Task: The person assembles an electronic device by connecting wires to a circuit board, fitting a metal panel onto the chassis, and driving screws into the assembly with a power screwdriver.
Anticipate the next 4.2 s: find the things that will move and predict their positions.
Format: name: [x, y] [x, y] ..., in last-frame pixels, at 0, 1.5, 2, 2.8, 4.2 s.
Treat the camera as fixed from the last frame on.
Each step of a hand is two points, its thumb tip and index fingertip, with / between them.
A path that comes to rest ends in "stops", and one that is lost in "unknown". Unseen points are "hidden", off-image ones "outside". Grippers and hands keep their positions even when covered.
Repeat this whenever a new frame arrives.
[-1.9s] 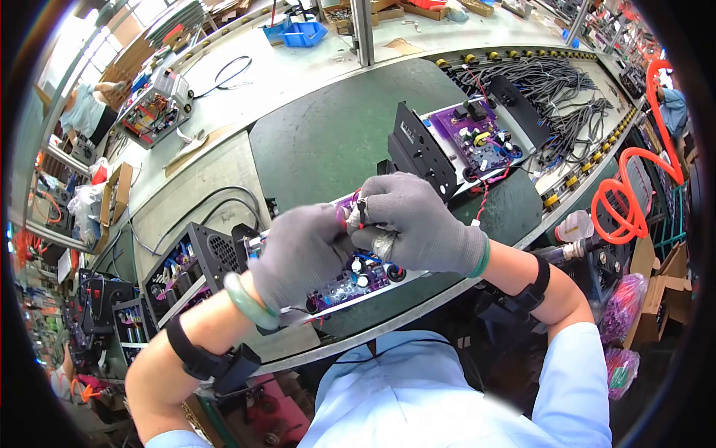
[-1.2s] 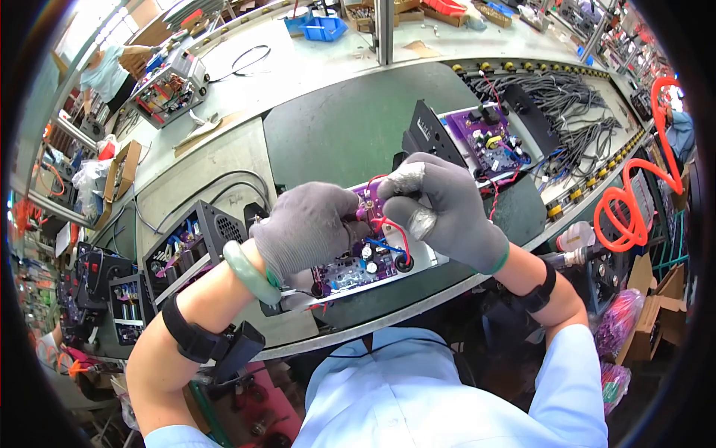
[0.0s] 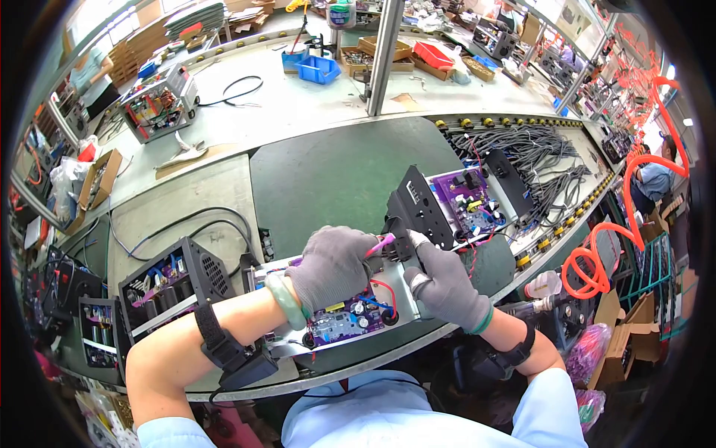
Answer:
open chassis with purple circuit board: [467, 204] [467, 204] [467, 204] [477, 230] [484, 232]
left hand: [376, 265]/[366, 262] [372, 265]/[369, 260] [384, 260]/[384, 253] [450, 264]/[443, 229] [450, 270]/[447, 238]
right hand: [413, 270]/[404, 233] [414, 271]/[416, 232] [410, 271]/[416, 238] [536, 180]/[541, 166] [501, 199]/[497, 194]

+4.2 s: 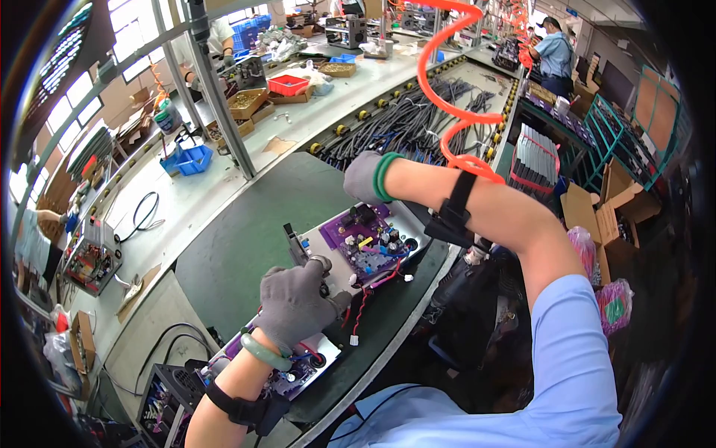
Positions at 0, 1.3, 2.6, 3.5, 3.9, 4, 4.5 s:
open chassis with purple circuit board: [364, 243] [387, 245] [358, 244] stops
left hand: [342, 298]/[325, 271] [362, 249]/[361, 246] [312, 253]/[273, 227] [364, 289]/[381, 270] [349, 312]/[368, 301] [357, 296]/[372, 285] [397, 208]/[383, 205]
right hand: [376, 195]/[372, 193] [409, 232]/[401, 225] [398, 218]/[393, 220] [395, 236]/[386, 234] [411, 274]/[406, 267] [424, 252]/[420, 244] [400, 214]/[400, 208]

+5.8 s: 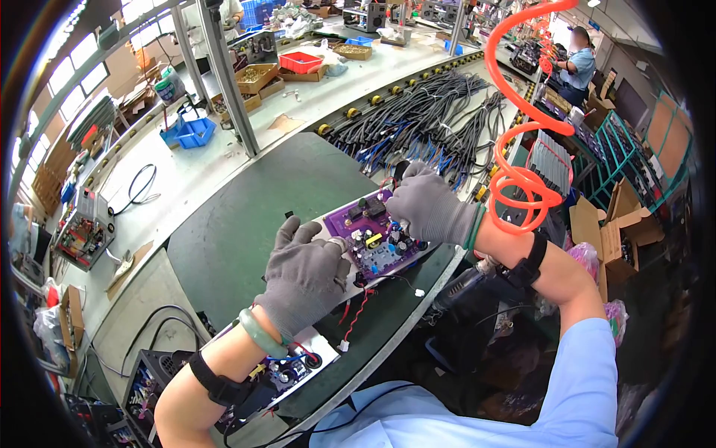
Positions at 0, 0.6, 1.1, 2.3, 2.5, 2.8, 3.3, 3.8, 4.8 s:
open chassis with purple circuit board: [367, 239] [367, 239] [367, 239] [373, 232] [373, 231] [372, 232] [399, 218] [398, 221] [368, 232]
left hand: [333, 266]/[341, 254] [345, 315]/[368, 262] [379, 341]/[386, 326] [318, 211]/[316, 221] [317, 210]/[319, 219] [319, 210]/[325, 218] [332, 257]/[332, 220] [338, 237]/[335, 225] [302, 241]/[303, 253]
right hand: [404, 213]/[402, 213] [408, 249]/[398, 241] [371, 275]/[357, 252] [354, 281]/[336, 264] [346, 288]/[348, 277] [347, 287]/[348, 280] [331, 242]/[323, 239] [345, 241]/[341, 238] [313, 252]/[313, 244]

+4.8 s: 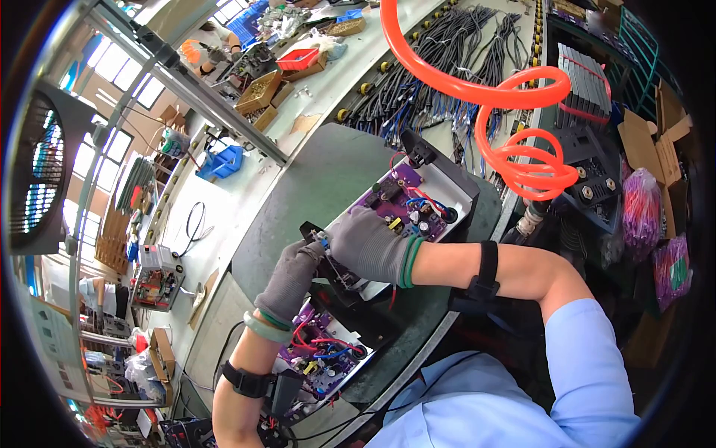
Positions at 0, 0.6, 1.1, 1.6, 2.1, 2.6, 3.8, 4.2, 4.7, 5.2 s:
open chassis with purple circuit board: [318, 356] [318, 356] [318, 356] [318, 356] [318, 356] [317, 364] [397, 237] [397, 237] [397, 237] [356, 292]
open chassis with purple circuit board: [392, 215] [394, 205] [389, 227] [390, 231] [387, 232] [387, 229] [483, 91] [477, 96] [469, 106] [431, 162]
dark green conveyor pallet: [330, 233] [330, 233] [330, 233] [330, 233] [330, 233] [341, 247] [362, 198] [362, 198] [362, 198] [343, 220]
thin cable with white connectors: hidden hidden hidden hidden hidden hidden hidden [325, 316] [321, 282] [226, 276]
left hand: [324, 244]/[332, 253] [333, 238]/[323, 237] [355, 302]/[312, 240] [358, 301]/[319, 250] [359, 298]/[325, 253] [298, 310]/[262, 273] [333, 345]/[332, 338] [324, 313]/[317, 316] [326, 281]/[317, 287] [227, 281]/[230, 268]
right hand: [345, 248]/[344, 239] [349, 242]/[347, 238] [345, 237]/[338, 236] [346, 236]/[343, 239] [343, 244]/[347, 249] [375, 230]/[357, 211] [449, 108]/[449, 94] [448, 107]/[445, 97] [453, 115]/[445, 102] [418, 164]/[424, 156]

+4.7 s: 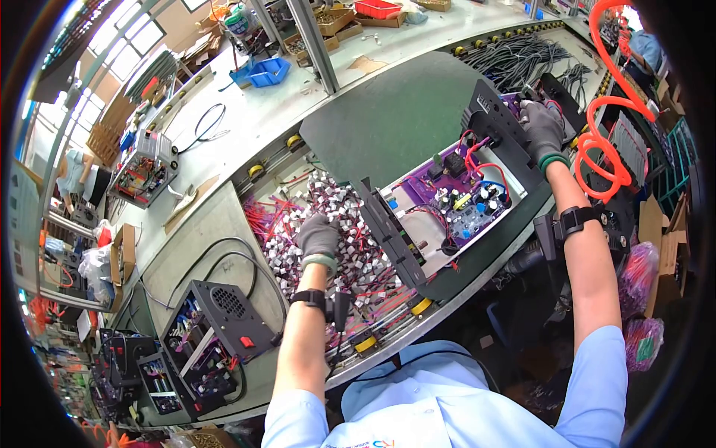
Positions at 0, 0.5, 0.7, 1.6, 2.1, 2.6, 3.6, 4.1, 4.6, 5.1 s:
open chassis with purple circuit board: [453, 202] [391, 240] [348, 284] [330, 303] stops
open chassis with purple circuit board: [539, 118] [499, 147] [470, 168] [454, 183] [451, 183] [453, 180] [453, 191] [453, 191] [457, 182] [454, 178]
dark green conveyor pallet: [414, 146] [385, 166] [367, 179] [355, 181] stops
thin cable with white connectors: [332, 222] [259, 169] [357, 150] [441, 169] [441, 171] [453, 163] [445, 153] [416, 156] [402, 172] [394, 173]
left hand: [339, 223]/[326, 226] [260, 174]/[268, 162] [355, 157]/[362, 148] [440, 166]/[430, 170] [439, 171]/[430, 174] [454, 157]/[442, 163] [430, 173]/[429, 168] [408, 141]/[392, 152] [402, 192]/[372, 198] [404, 193]/[377, 197]
right hand: [526, 118]/[523, 104] [491, 141]/[498, 137] [464, 171]/[470, 160] [515, 158]/[518, 144] [513, 162]/[514, 146] [512, 159]/[513, 141] [469, 164]/[457, 144] [423, 149]/[417, 141] [409, 161]/[410, 159] [402, 166]/[399, 162]

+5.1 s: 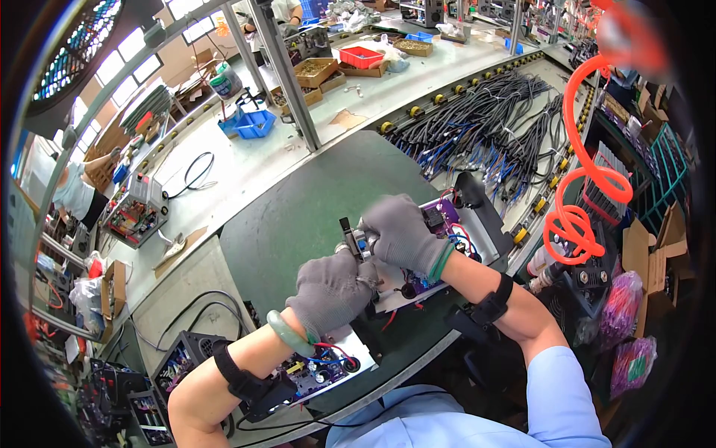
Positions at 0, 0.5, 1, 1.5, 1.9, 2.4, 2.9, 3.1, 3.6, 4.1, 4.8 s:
open chassis with purple circuit board: [304, 364] [343, 325] [424, 256] [424, 256] [424, 256] [424, 256] [263, 353] [317, 381] stops
open chassis with purple circuit board: [420, 249] [453, 222] [520, 161] [519, 169] [512, 166] [482, 209] [427, 274] [422, 270] stops
dark green conveyor pallet: [330, 237] [352, 238] [382, 211] [382, 211] [382, 211] [382, 211] [312, 243] [327, 240] stops
short red wire with pink terminals: hidden hidden hidden hidden hidden [225, 327] [357, 292] [448, 256] [409, 196] [408, 221] [408, 232]
left hand: [371, 266]/[347, 267] [196, 294]/[192, 272] [322, 371]/[308, 369] [297, 336]/[297, 337] [342, 355]/[339, 348] [236, 335]/[241, 336] [348, 319]/[360, 317] [418, 293]/[413, 297] [431, 205]/[431, 216] [423, 233]/[417, 236] [422, 240]/[419, 236]
right hand: [372, 236]/[369, 232] [422, 191]/[413, 187] [484, 151]/[476, 140] [482, 164]/[475, 140] [474, 157]/[471, 143] [446, 184]/[447, 162] [421, 223]/[398, 198] [466, 217]/[446, 204] [472, 213]/[468, 207] [444, 236]/[448, 225] [442, 240]/[443, 232]

